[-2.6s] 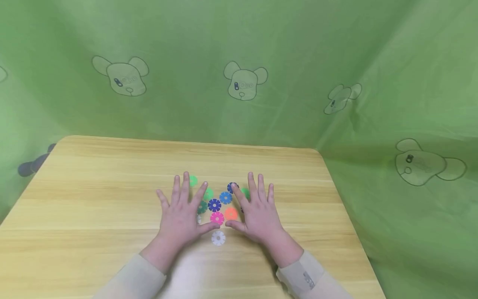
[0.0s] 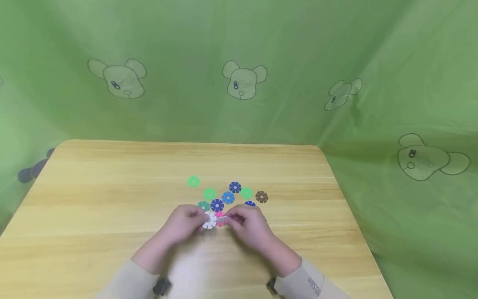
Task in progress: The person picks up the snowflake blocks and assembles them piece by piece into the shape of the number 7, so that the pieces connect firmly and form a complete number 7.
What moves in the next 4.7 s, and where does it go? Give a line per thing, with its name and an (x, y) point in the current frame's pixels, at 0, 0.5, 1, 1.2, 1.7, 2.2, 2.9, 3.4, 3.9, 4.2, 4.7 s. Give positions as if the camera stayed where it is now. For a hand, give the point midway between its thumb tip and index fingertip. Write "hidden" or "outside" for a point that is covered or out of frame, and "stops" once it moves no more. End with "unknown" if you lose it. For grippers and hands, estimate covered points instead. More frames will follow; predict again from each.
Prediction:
white snowflake block: (209, 220) (212, 221) (217, 225) (218, 227) (215, 224) (203, 223) stops
white snowflake block: (222, 219) (223, 220) (228, 224) (228, 228) (224, 226) (215, 219) stops
blue snowflake block: hidden hidden hidden hidden hidden (259, 222) (260, 220) (260, 221) (246, 217) (237, 217) (232, 220)
left hand: (219, 219) (224, 219) (228, 223) (228, 224) (234, 222) (231, 219) stops
right hand: (236, 218) (237, 219) (242, 224) (241, 225) (240, 226) (267, 209) (272, 221) (271, 221) (259, 214) (250, 213) (245, 215)

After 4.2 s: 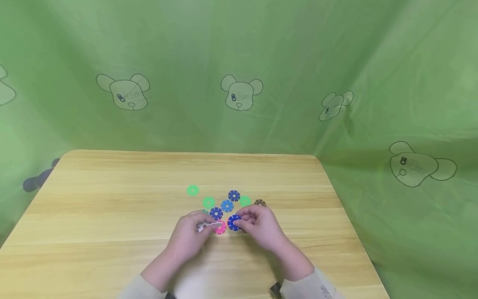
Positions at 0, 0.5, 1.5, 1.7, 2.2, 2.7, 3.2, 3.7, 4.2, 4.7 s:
white snowflake block: (213, 224) (214, 225) (221, 229) (221, 228) (211, 223) stops
blue snowflake block: (235, 223) (230, 226) (229, 230) (228, 229) (222, 222) stops
right hand: (248, 219) (243, 221) (241, 224) (240, 223) (266, 205) (261, 214) stops

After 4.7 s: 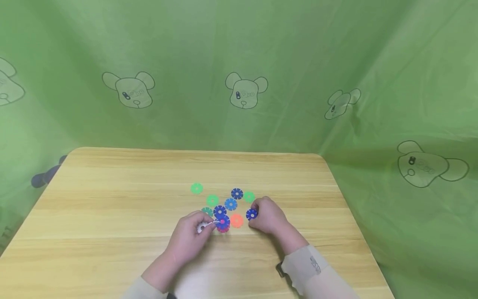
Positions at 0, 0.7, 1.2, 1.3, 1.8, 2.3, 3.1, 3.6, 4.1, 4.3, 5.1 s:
dark blue snowflake block: (252, 214) (251, 219) (241, 219) (240, 219) (237, 221) (233, 224) (229, 225) (230, 222) (227, 223) (223, 225) (219, 227)
left hand: (227, 224) (226, 223) (226, 224) (226, 224) (226, 225) (226, 225) (225, 226) (223, 219) (230, 218) (239, 225) (231, 226)
right hand: (263, 217) (263, 216) (256, 217) (255, 217) (252, 219) (249, 222) (246, 223) (246, 220) (244, 221) (240, 224) (277, 192)

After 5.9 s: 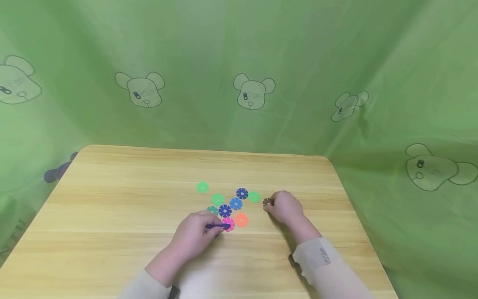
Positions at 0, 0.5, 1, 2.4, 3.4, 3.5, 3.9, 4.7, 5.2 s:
white snowflake block: hidden hidden hidden hidden hidden (208, 245) (207, 264) (212, 269) (212, 269)
white snowflake block: hidden hidden hidden hidden hidden (217, 238) (218, 255) stops
blue snowflake block: hidden hidden hidden hidden (225, 231) (225, 233) (225, 248) (221, 245) (219, 244)
dark blue snowflake block: (223, 226) (223, 226) (222, 224) (229, 223) (234, 226) (234, 228) (232, 238) (225, 232) (224, 232)
brown snowflake block: (268, 203) (269, 205) (265, 212) (241, 225) (244, 226) (245, 227) (244, 233) (230, 224) (228, 224)
left hand: (235, 225) (236, 227) (235, 226) (242, 224) (243, 218) (243, 219) (249, 228) (241, 217) (239, 216)
right hand: (279, 206) (280, 205) (278, 207) (253, 218) (255, 217) (255, 218) (251, 222) (274, 191) (268, 192)

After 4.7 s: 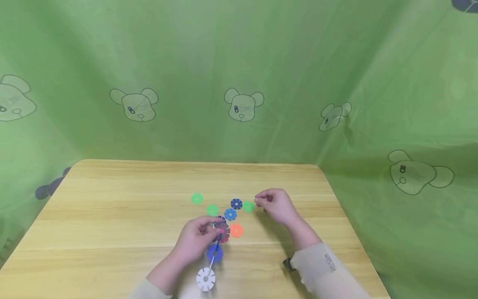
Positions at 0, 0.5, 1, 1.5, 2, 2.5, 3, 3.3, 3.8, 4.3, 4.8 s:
white snowflake block: (205, 279) (205, 279) (203, 277) (203, 276) (203, 275) (203, 275) (204, 275) (206, 276) (208, 272) stops
light green snowflake block: (248, 207) (248, 207) (248, 206) (249, 206) (250, 206) (251, 208) (246, 209) (243, 213) (234, 224) (230, 224) (228, 225)
left hand: (234, 225) (232, 225) (230, 223) (228, 222) stops
right hand: (267, 199) (261, 201) (259, 205) (260, 205) (261, 205) (263, 205) (260, 207) (257, 210) (248, 222) (245, 223) (243, 224)

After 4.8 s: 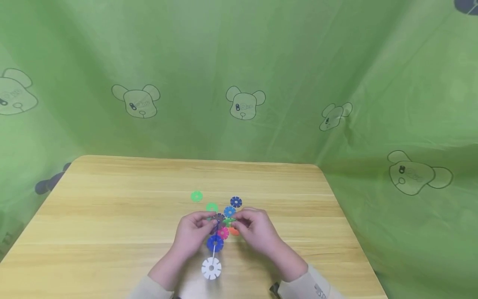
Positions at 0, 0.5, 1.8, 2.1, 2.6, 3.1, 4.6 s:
light green snowflake block: (229, 222) (227, 222) (224, 216) (223, 217) stops
orange snowflake block: (235, 230) (235, 230) (235, 230) (235, 227) (234, 227) (235, 226) (236, 218)
right hand: (243, 221) (242, 222) (250, 225) (247, 230) (246, 229) (246, 227) (251, 215)

